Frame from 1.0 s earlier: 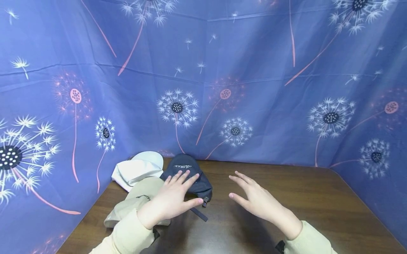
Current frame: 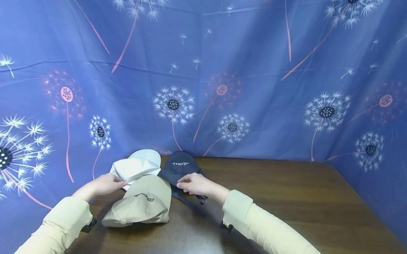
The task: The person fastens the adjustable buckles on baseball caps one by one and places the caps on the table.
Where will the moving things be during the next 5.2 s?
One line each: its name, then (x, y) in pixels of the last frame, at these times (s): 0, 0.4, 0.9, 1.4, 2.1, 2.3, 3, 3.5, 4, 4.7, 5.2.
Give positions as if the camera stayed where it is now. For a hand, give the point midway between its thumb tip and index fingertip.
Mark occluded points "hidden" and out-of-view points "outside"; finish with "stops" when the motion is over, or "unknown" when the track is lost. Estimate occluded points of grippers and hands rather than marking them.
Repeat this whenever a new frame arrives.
beige baseball cap: (141, 202) (141, 202) (144, 202) (143, 202) (141, 202) (140, 200) (142, 198) (150, 191) (167, 181) (188, 170) (202, 168)
left hand: (127, 188) (126, 193) (125, 196) (125, 199) (123, 196) (123, 194) (122, 191) (128, 183) (143, 174) (163, 164) (177, 164)
right hand: (180, 186) (173, 195) (173, 200) (172, 202) (172, 200) (172, 197) (175, 190) (184, 176) (199, 166) (219, 158) (233, 158)

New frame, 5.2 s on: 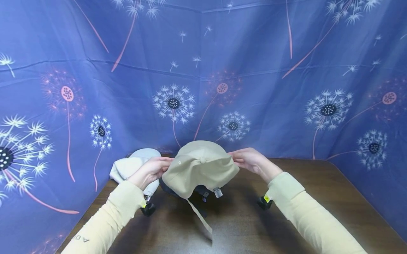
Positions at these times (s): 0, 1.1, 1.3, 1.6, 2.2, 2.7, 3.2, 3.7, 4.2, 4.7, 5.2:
beige baseball cap: (201, 167) (219, 170) (222, 170) (224, 169) (223, 166) (223, 162) (227, 160) stops
left hand: (177, 163) (194, 168) (198, 170) (200, 171) (201, 172) (202, 171) (204, 171) (206, 172) stops
right hand: (234, 157) (251, 163) (253, 165) (256, 168) (259, 166) (249, 177) (239, 186) (239, 183) (242, 185) (247, 179) (249, 169)

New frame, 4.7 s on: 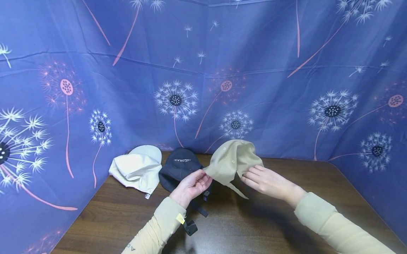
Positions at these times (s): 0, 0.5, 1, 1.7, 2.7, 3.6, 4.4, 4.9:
beige baseball cap: (233, 161) (231, 162) (236, 163) (238, 166) (242, 172) stops
left hand: (210, 172) (210, 172) (216, 176) (217, 185) (206, 177) (233, 146) (250, 146) (251, 149)
right hand: (251, 180) (254, 170) (266, 160) (267, 150) (268, 147) (264, 146) stops

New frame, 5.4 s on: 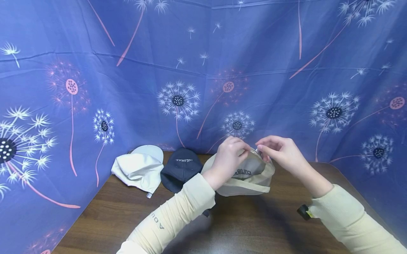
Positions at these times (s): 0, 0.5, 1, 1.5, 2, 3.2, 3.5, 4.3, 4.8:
right hand: (262, 147) (261, 148) (262, 153) stops

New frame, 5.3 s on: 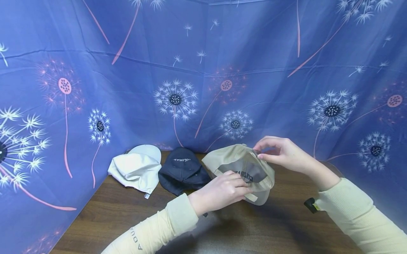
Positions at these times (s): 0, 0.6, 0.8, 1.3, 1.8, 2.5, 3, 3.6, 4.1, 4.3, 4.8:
left hand: (254, 195) (251, 174) (249, 165) (246, 149) (252, 150) (252, 157) (251, 159) (249, 161) (249, 160) (249, 159) (251, 156)

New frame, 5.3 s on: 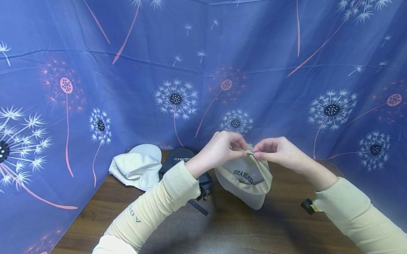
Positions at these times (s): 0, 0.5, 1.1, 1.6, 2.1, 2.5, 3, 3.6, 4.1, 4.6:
right hand: (260, 155) (260, 153) (260, 151) (258, 149) (259, 149) (258, 149) stops

